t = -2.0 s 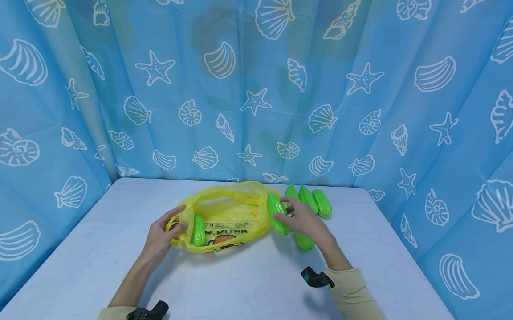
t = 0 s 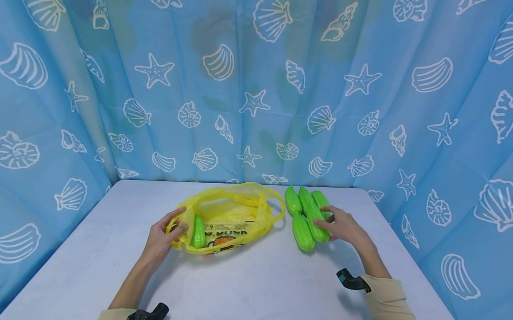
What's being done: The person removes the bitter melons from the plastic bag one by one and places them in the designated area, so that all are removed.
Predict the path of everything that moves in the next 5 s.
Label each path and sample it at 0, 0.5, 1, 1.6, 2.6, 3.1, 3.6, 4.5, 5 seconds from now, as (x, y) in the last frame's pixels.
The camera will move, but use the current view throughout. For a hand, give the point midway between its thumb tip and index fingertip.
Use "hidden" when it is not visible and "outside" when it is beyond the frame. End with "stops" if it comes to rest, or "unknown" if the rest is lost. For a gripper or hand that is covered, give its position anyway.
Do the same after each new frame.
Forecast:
right hand: (319, 214) (321, 217) (320, 219) (319, 221) (319, 221) (317, 215) (307, 213) (274, 206) (253, 213)

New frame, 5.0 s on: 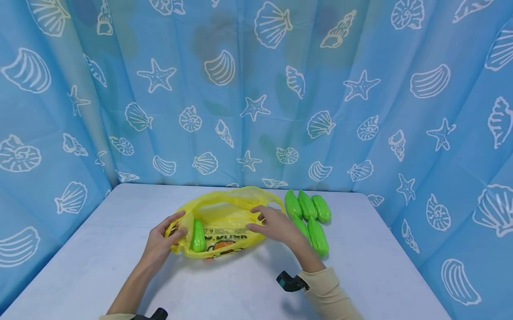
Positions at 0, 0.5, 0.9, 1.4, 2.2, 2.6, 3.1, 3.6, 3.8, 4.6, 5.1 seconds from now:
green bitter melon: (198, 236) (198, 236) (198, 236) (198, 236) (198, 236) (198, 236) (199, 235) (199, 236) (199, 236) (213, 229) (221, 227)
right hand: (253, 216) (233, 221) (223, 224) (212, 227) (205, 224) (205, 223) (204, 224) (204, 223) (205, 223) (219, 217) (227, 215)

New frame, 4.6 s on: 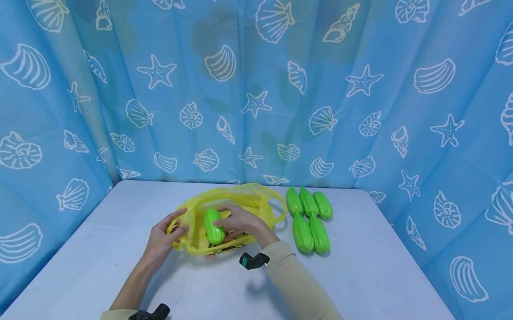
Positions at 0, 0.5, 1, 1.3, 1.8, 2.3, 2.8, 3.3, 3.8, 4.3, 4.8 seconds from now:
green bitter melon: (214, 227) (222, 224) (230, 221) (238, 220) (258, 221) (280, 221) (300, 223) (316, 223) (323, 224) (333, 227) (336, 232)
right hand: (221, 214) (228, 212) (237, 209) (245, 207) (264, 209) (286, 210) (304, 210) (320, 211) (327, 213) (337, 216) (339, 221)

